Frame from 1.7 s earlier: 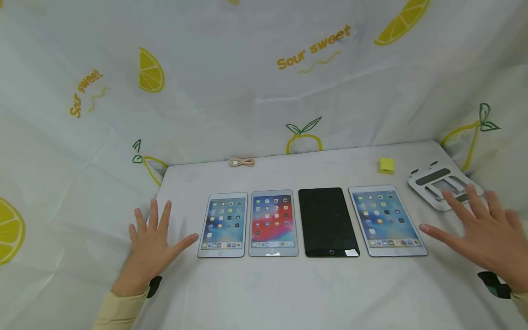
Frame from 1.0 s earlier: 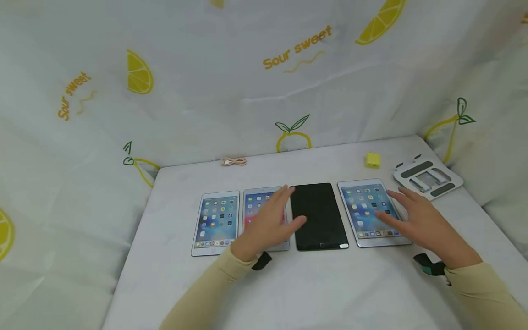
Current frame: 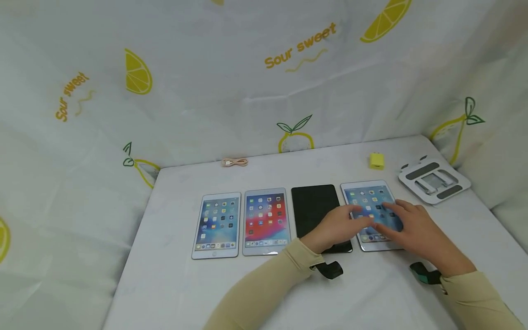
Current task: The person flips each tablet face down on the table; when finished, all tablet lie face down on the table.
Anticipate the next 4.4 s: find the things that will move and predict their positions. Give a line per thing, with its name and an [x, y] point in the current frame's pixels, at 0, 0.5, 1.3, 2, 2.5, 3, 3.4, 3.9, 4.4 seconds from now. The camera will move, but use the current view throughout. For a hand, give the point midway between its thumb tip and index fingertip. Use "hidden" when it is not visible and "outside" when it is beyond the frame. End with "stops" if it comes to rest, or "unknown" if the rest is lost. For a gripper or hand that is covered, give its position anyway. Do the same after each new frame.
large gold tablet with white front: [375, 215] [375, 215] [371, 212] [366, 208] [363, 208] [359, 207] [361, 208] [366, 208] [379, 211]
left hand: [377, 215] [370, 210] [364, 202] [360, 195] [359, 192] [357, 190] [361, 198] [366, 200] [369, 204]
right hand: [387, 215] [388, 215] [378, 215] [372, 211] [370, 209] [366, 206] [372, 204] [380, 204] [403, 204]

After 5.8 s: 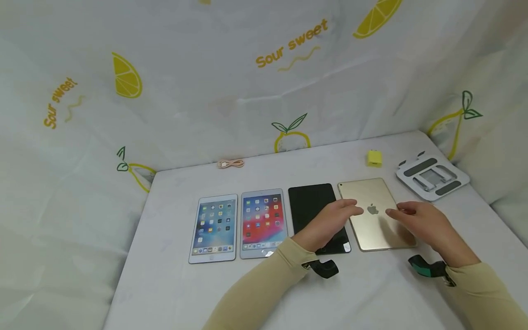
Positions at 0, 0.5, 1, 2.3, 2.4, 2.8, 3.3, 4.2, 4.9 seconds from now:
gray tablet with black front: [318, 218] [318, 218] [318, 218] [314, 214] [314, 215] [312, 213] [311, 212] [309, 212] [306, 212]
left hand: [368, 206] [356, 206] [318, 211] [301, 195] [300, 195] [299, 195] [297, 192] stops
right hand: [404, 210] [373, 203] [324, 205] [316, 201] [315, 202] [312, 204] [308, 204] stops

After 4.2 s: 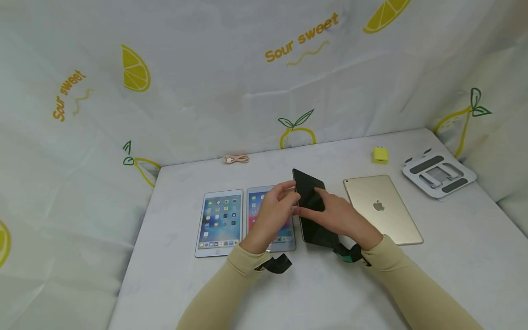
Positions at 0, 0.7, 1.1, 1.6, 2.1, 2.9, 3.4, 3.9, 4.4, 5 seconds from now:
gray tablet with black front: [315, 208] [313, 208] [311, 207] [308, 206] [308, 206] [328, 207] [331, 211] [327, 213] stops
left hand: [304, 187] [302, 186] [302, 185] [305, 185] [310, 186] [323, 206] [323, 208] [319, 206] [320, 207] [284, 201]
right hand: [313, 199] [311, 197] [309, 196] [309, 196] [312, 194] [342, 192] [355, 202] [352, 205] [349, 210] [312, 202]

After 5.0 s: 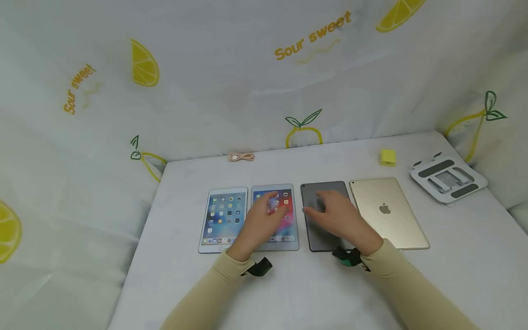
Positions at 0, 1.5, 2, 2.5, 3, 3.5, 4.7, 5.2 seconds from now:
small gold tablet with red wallpaper: [274, 217] [271, 215] [270, 212] [270, 208] [269, 208] [267, 207] [269, 207] [280, 209]
left hand: [288, 200] [260, 196] [255, 190] [257, 185] [258, 185] [259, 184] [271, 189] [277, 200]
right hand: [317, 202] [280, 209] [279, 209] [275, 207] [271, 204] [268, 204] [274, 200] [289, 200]

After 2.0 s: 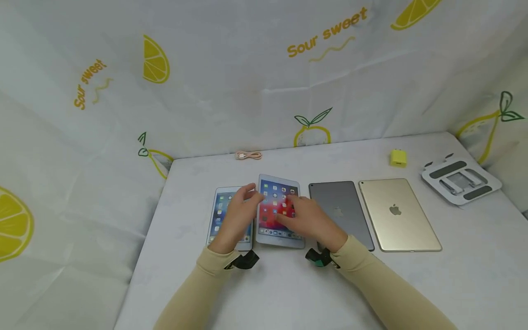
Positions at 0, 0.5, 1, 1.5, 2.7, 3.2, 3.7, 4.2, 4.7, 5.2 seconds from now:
small gold tablet with red wallpaper: [280, 212] [280, 208] [279, 207] [277, 207] [280, 207] [290, 208] [297, 211] [293, 212] [289, 213] [288, 214]
left hand: [265, 189] [267, 184] [268, 184] [270, 183] [281, 188] [286, 199] [285, 201] [279, 199] stops
right hand: [288, 208] [284, 206] [280, 204] [277, 204] [284, 199] [299, 200] [314, 204] [314, 210] [312, 210] [310, 213]

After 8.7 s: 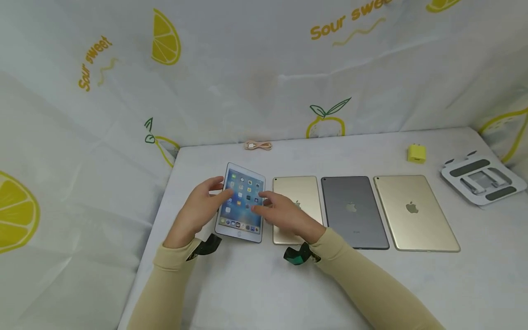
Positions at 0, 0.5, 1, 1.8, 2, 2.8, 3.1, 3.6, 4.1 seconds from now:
small gold tablet with blue wallpaper: [241, 203] [238, 199] [238, 198] [240, 198] [240, 198] [248, 198] [252, 200] [252, 205] [245, 206]
left hand: [233, 184] [232, 180] [235, 180] [240, 183] [241, 183] [250, 189] [254, 194] [252, 196] [242, 200]
right hand: [260, 202] [254, 196] [249, 196] [246, 198] [246, 196] [255, 187] [263, 190] [273, 198] [271, 201]

